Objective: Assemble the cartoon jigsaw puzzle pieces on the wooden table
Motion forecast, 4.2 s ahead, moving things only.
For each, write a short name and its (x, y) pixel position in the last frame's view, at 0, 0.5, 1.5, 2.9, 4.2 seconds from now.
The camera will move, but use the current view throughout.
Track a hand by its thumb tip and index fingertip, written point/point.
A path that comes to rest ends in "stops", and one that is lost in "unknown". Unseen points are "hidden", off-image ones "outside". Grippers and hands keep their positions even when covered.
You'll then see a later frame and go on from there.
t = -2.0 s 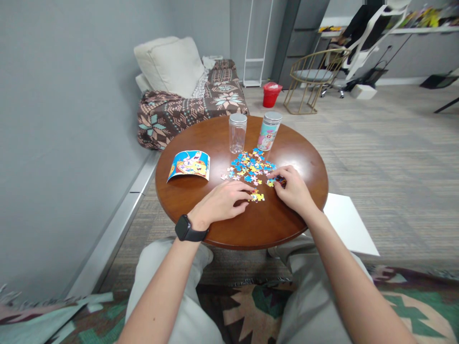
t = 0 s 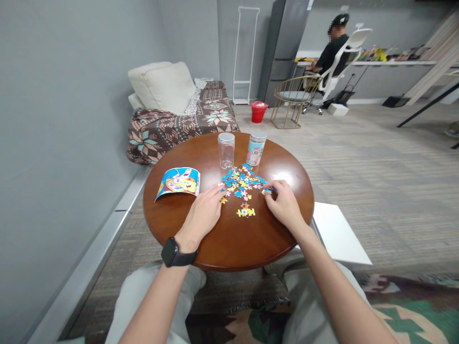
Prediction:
yellow puzzle piece: (224, 200) (231, 199) (240, 215) (246, 213) hidden
left hand: (217, 200)/(229, 194) (229, 204)/(234, 203) (238, 214)/(241, 218) (245, 220)/(247, 223) (250, 215)/(249, 208)
right hand: (267, 193)/(263, 190) (266, 193)/(263, 190) (261, 197)/(257, 194) (259, 211)/(246, 211) (257, 207)/(247, 205)

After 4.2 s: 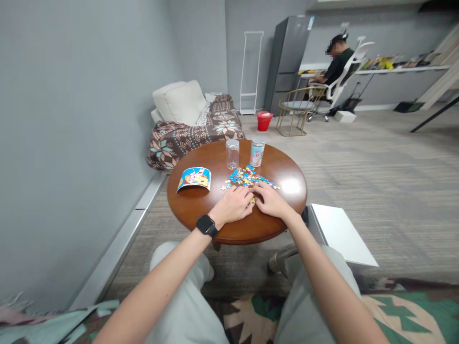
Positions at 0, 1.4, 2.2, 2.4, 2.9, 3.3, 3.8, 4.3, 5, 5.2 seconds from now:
left hand: (251, 204)/(250, 200) (240, 192)/(240, 196) (231, 188)/(230, 194) (231, 188)/(232, 187) (225, 190)/(232, 184) (229, 189)/(235, 187) (232, 190)/(235, 188) (237, 187)/(239, 191) (243, 194)/(246, 191) (242, 193)/(245, 190)
right hand: (257, 199)/(249, 197) (261, 192)/(256, 195) (279, 191)/(276, 183) (276, 191)/(273, 182) (275, 191)/(269, 182) (266, 191)/(258, 183) (264, 189)/(260, 187) (266, 189)/(261, 188) (264, 190)/(257, 189) (264, 189)/(258, 190)

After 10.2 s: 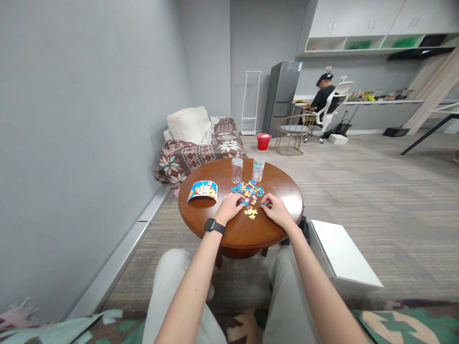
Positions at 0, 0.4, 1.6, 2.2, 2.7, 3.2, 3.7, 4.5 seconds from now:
right hand: (263, 205)/(262, 205) (264, 205)/(260, 204) (265, 204)/(258, 203) (266, 204)/(259, 203) (265, 205)/(259, 203) (265, 205)/(259, 203) (265, 206)/(259, 204) (272, 201)/(264, 200)

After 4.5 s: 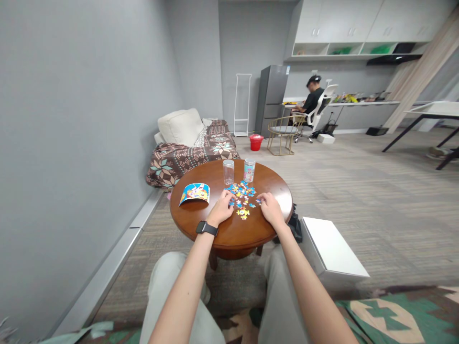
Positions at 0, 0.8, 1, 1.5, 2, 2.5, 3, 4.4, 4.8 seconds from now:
left hand: (230, 206)/(237, 201) (229, 203)/(234, 201) (226, 204)/(232, 200) (227, 204)/(233, 200) (222, 203)/(228, 207) (223, 201)/(228, 204) (231, 206)/(234, 203) (232, 205)/(235, 202) (235, 205)/(236, 202)
right hand: (264, 201)/(256, 201) (268, 201)/(262, 200) (266, 202)/(259, 201) (264, 205)/(256, 205) (261, 205)/(254, 205) (256, 206)/(252, 206) stops

